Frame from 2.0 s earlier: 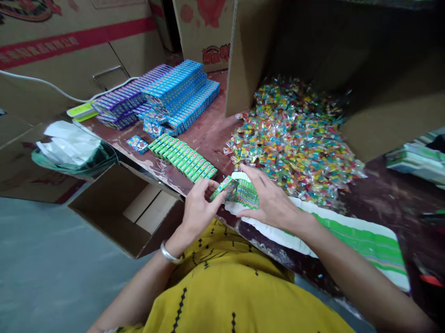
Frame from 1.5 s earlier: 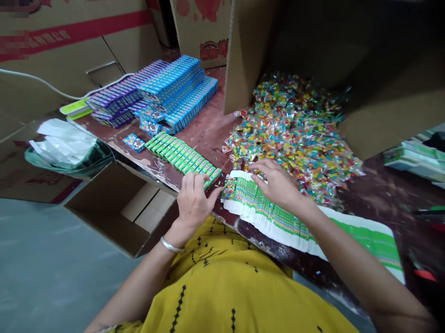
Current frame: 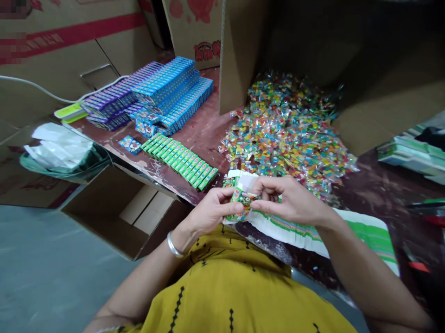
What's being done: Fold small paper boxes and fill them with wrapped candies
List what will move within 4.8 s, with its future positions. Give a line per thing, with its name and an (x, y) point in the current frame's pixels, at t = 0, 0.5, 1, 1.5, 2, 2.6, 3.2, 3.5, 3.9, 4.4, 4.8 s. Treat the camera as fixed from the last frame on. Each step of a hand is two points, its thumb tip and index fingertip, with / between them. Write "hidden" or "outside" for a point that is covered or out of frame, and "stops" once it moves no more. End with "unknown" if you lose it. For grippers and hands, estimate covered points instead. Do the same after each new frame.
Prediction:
small green candy box: (240, 202) (239, 189) (243, 199) (241, 199) (240, 198) (230, 181) (248, 184) (249, 189) (244, 190) (244, 192) (238, 194)
wrapped candy: hidden hidden hidden hidden hidden (285, 166) (262, 167) hidden hidden hidden hidden
left hand: (245, 208)/(251, 200) (242, 192)/(222, 170) (245, 198)/(239, 182) (245, 198)/(228, 182) (240, 195)/(236, 181) (233, 191)/(227, 178) (247, 197)/(248, 185) (251, 199)/(246, 188) (249, 200)/(239, 181) (247, 198)/(231, 175) (238, 206)/(233, 176)
right hand: (251, 206)/(255, 203) (247, 188)/(252, 177) (249, 186)/(250, 186) (242, 185)/(250, 184) (240, 195)/(241, 188) (285, 166)/(283, 167) (268, 165)/(268, 168) (256, 171)/(252, 178) (249, 182)/(246, 180) (243, 179)/(250, 179) (238, 179)/(244, 185)

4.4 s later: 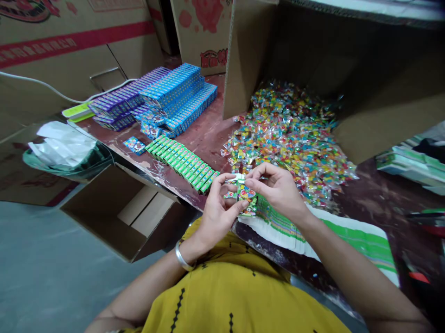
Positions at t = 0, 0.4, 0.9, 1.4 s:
small green candy box: (247, 195) (241, 197) (221, 199) (219, 186)
left hand: (249, 201)/(234, 178) (240, 209)/(236, 179) (227, 204)/(221, 185) (175, 182)/(173, 176)
right hand: (246, 182)/(253, 183) (241, 182)/(246, 189) (227, 215)/(209, 187) (220, 194)/(220, 178)

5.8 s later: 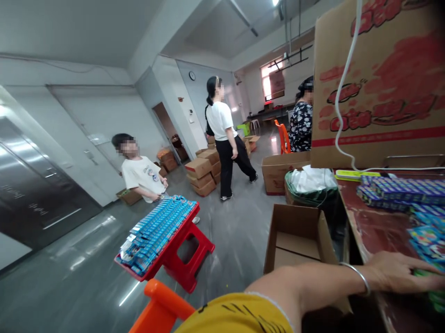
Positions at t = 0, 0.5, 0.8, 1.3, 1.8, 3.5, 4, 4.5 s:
row of green candy boxes: (437, 291) outside outside (412, 282) (397, 249) (403, 237) (421, 248) (421, 248)
left hand: outside outside (435, 272)/(432, 267) (385, 219)/(384, 219) (377, 203)/(375, 203) (383, 231)/(385, 216) (382, 256)/(370, 235) unknown

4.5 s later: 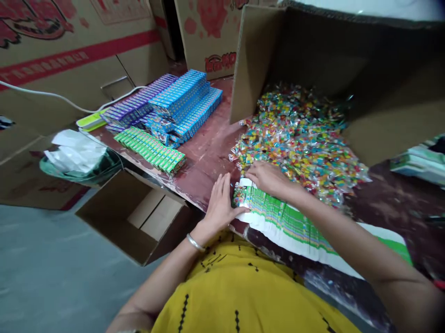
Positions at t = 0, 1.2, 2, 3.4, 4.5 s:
small green candy box: (241, 195) (254, 198) (258, 195) (252, 206) (221, 178)
left hand: (251, 211)/(232, 174) (253, 202)/(261, 198) (259, 198)/(246, 179) (252, 205)/(247, 184) (220, 187)/(218, 179)
right hand: (247, 175)/(250, 180) (265, 201)/(260, 179) (268, 196)/(269, 187) (253, 188)/(258, 195) (250, 158)/(249, 159)

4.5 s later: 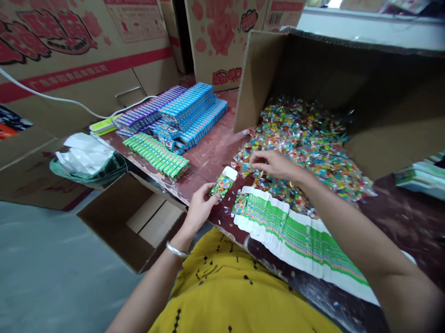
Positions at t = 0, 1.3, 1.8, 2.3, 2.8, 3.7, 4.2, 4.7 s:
small green candy box: (223, 185) (241, 198) (242, 196) (233, 188) (183, 169) hidden hidden hidden
left hand: (221, 194)/(220, 186) (245, 202)/(230, 186) (242, 203)/(236, 180) (233, 192)/(225, 181) (187, 172)/(182, 168) (242, 201)/(235, 199) (235, 211)/(249, 199) (245, 215)/(250, 208)
right hand: (252, 166)/(251, 167) (244, 186)/(247, 181) (241, 184)/(248, 187) (232, 205)/(229, 177) (257, 182)/(258, 159) (249, 182)/(251, 185) (256, 190)/(248, 176) (254, 211)/(254, 208)

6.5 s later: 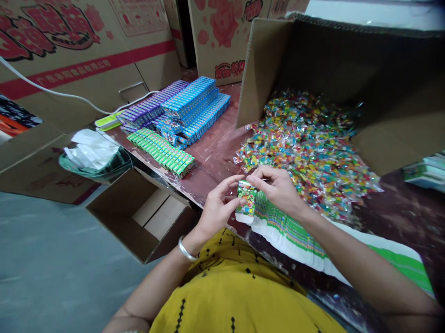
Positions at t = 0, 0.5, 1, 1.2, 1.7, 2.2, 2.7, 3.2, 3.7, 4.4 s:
small green candy box: (245, 200) (221, 184) (233, 182) (241, 182) (242, 178) (239, 181) (242, 186) (242, 188) (243, 187) (234, 181)
wrapped candy: hidden (266, 173) (266, 159) (259, 156) hidden hidden hidden hidden hidden hidden
left hand: (248, 201)/(243, 179) (219, 179)/(209, 170) (233, 187)/(227, 182) (243, 190)/(241, 180) (245, 187)/(233, 167) (246, 191)/(239, 175) (246, 193)/(240, 178) (246, 192)/(232, 177) (245, 194)/(240, 175) (231, 183)/(226, 180)
right hand: (246, 181)/(251, 189) (274, 174)/(267, 175) (269, 158)/(267, 160) (265, 154)/(266, 155) (249, 175)/(243, 164) (246, 183)/(244, 172) (247, 180)/(248, 183) (243, 180)/(247, 180) (245, 177)/(249, 182) (233, 202)/(232, 169)

